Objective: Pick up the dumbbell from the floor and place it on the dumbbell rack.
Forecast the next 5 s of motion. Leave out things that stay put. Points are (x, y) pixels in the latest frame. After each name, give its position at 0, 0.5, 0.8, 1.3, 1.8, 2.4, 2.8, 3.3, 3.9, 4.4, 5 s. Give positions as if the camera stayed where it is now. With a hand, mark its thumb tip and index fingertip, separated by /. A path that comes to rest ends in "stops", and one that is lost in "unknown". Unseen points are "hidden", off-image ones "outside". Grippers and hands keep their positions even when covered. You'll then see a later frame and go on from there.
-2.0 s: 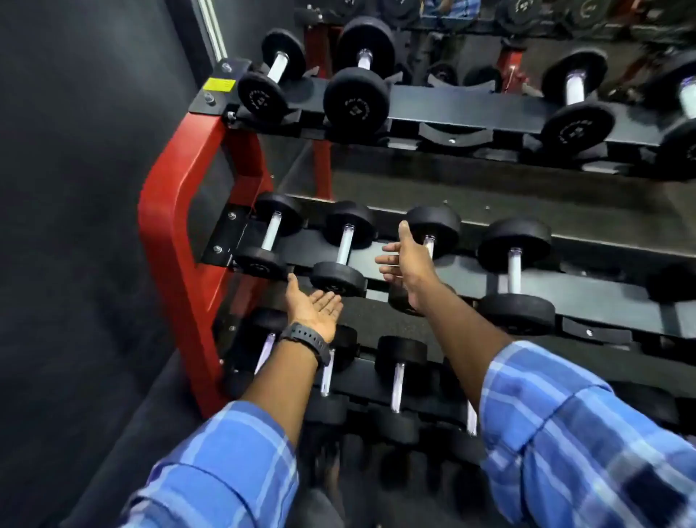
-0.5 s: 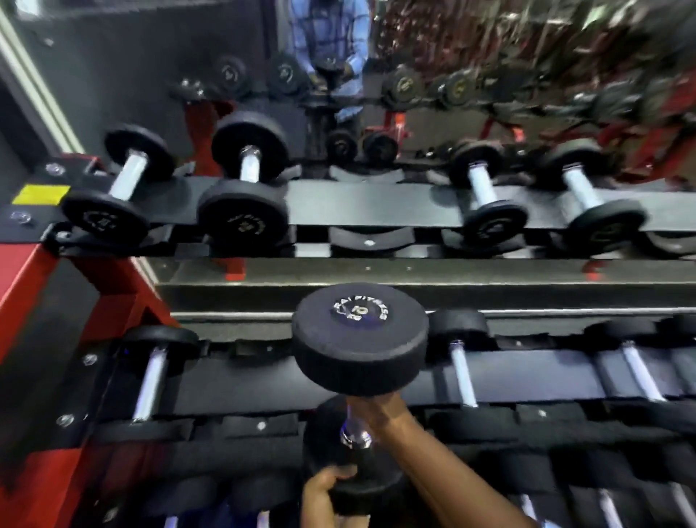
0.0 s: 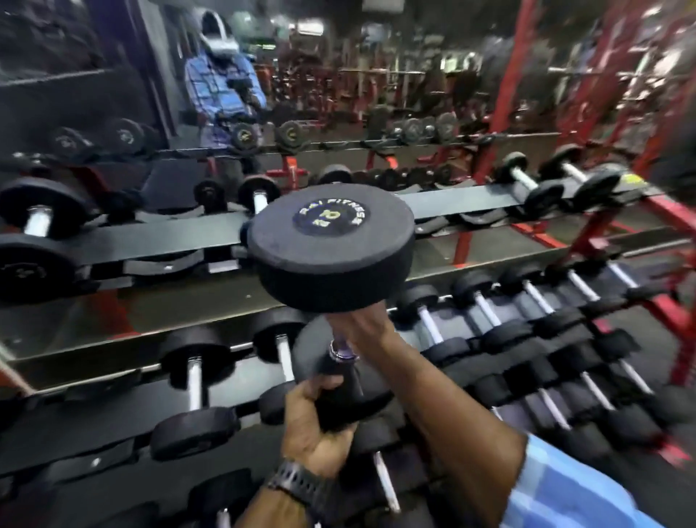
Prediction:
black 10 kg dumbbell: (337, 310) (398, 327) (385, 339) (373, 341) (367, 342) (368, 344) (368, 344) (368, 344) (368, 344) (368, 344) hidden
left hand: (342, 388)/(348, 358) (407, 372)/(416, 368) (400, 360)/(410, 360) (383, 349)/(386, 355) (366, 352)/(376, 350) (357, 259)/(360, 270) (444, 148)/(445, 197) unknown

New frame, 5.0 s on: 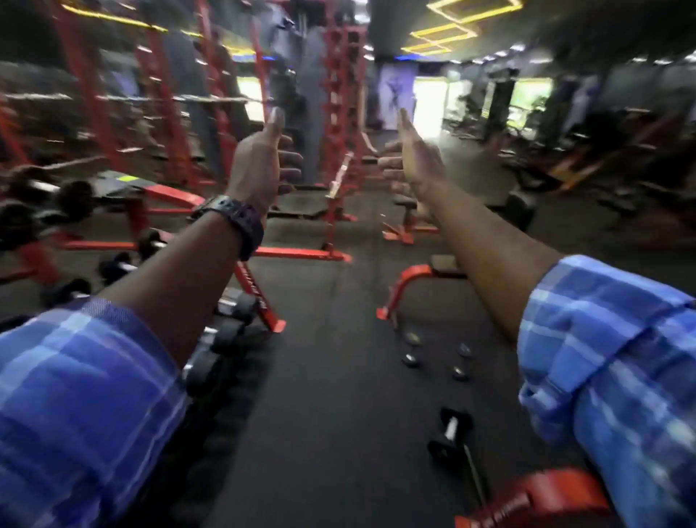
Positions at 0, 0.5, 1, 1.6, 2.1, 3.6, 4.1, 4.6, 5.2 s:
medium black dumbbell: (450, 434) (450, 434) (450, 434) (450, 434) (450, 434) (450, 425) (451, 280) (430, 130) (291, 169)
left hand: (278, 113)/(298, 149) (410, 218)/(427, 251) (444, 227)/(463, 262) (428, 266)/(443, 296) (461, 316)/(471, 341) unknown
right hand: (398, 112)/(381, 152) (566, 246)/(529, 283) (615, 273)/(566, 306) (533, 309)/(504, 335) (523, 348)/(502, 368) (441, 413)/(444, 416) (444, 276)/(445, 279) (407, 115)/(417, 108) (236, 155)/(253, 152)

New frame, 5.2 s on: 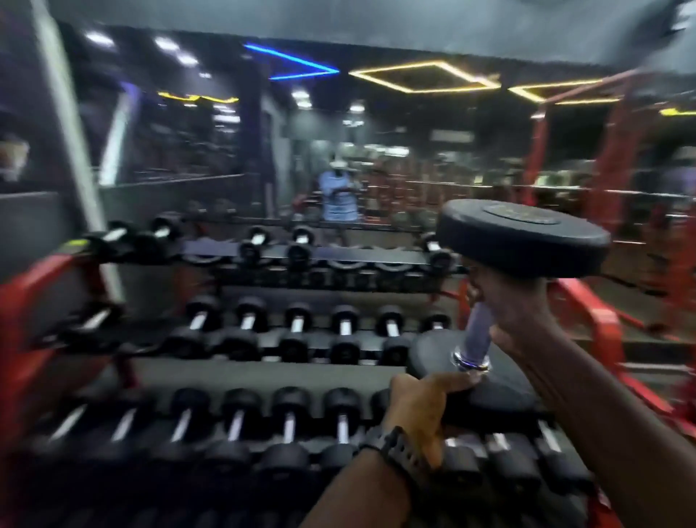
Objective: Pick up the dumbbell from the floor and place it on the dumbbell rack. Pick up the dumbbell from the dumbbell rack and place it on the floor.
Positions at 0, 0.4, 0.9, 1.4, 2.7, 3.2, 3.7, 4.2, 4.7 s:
medium black dumbbell: (489, 316) (189, 289) (86, 277) (100, 288) (148, 330) stops
left hand: (486, 388)/(469, 389) (157, 336)/(163, 347) (72, 300)/(73, 305) (78, 296)/(78, 301) (132, 319)/(132, 330) (98, 208)/(97, 211) (34, 163)/(44, 175) (35, 169)/(40, 179) (59, 186)/(68, 198)
right hand: (464, 270)/(474, 273) (151, 256)/(155, 247) (53, 248)/(58, 240) (81, 263)/(83, 263) (143, 315)/(146, 320) (131, 220)/(130, 223) (97, 171)/(102, 182) (91, 173)/(99, 185) (101, 187)/(105, 196)

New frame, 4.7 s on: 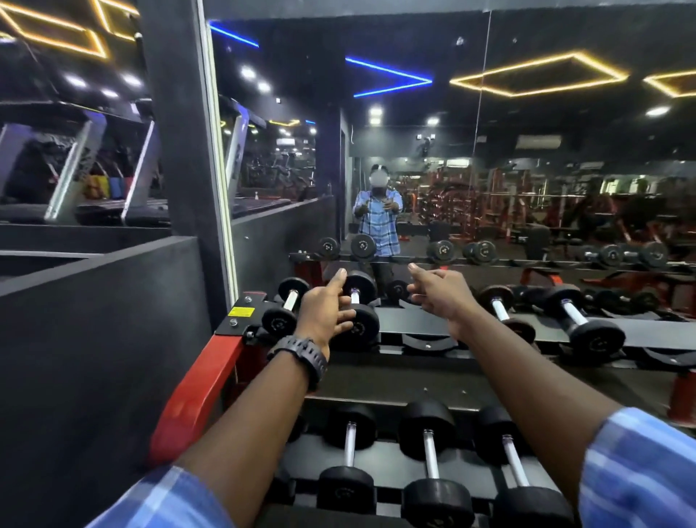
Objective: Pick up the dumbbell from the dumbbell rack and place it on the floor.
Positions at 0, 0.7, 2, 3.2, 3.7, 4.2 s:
black 7.5 kg dumbbell: (356, 307) (356, 303) (450, 235) hidden hidden outside
left hand: (343, 269)/(351, 290) (338, 294)/(353, 309) (442, 267)/(446, 258) unknown
right hand: (408, 265)/(408, 282) (356, 279)/(363, 293) (431, 204)/(433, 197) unknown

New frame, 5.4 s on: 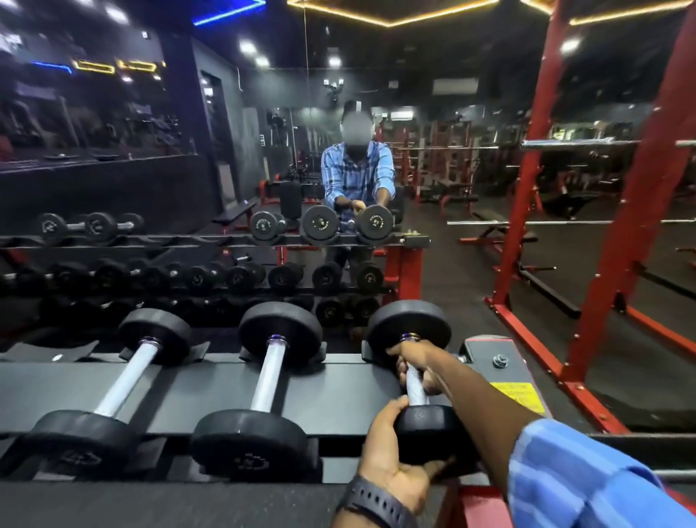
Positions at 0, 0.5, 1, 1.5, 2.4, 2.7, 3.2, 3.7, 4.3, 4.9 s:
left hand: (419, 399)/(444, 407) (327, 256)/(329, 264) outside unknown
right hand: (391, 357)/(402, 360) (407, 297)/(427, 311) outside/(314, 27) unknown

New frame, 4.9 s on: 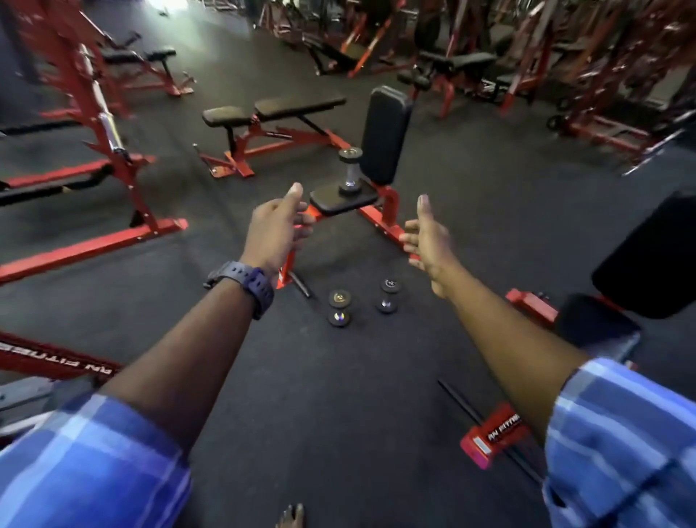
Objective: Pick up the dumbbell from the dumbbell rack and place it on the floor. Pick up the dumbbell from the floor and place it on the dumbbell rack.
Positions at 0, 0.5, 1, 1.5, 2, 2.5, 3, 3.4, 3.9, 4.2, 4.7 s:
small black 2.5 kg dumbbell: (388, 295) (388, 295) (388, 295) (388, 295) (388, 295) (393, 246) (400, 184) (407, 18) outside outside hidden
left hand: (298, 186)/(310, 208) (359, 208)/(366, 229) (377, 193)/(383, 212) (397, 208)/(399, 223) (387, 247)/(390, 255) unknown
right hand: (422, 199)/(400, 228) (483, 246)/(454, 273) (457, 230)/(437, 253) (441, 222)/(432, 240) (410, 277)/(407, 276) unknown

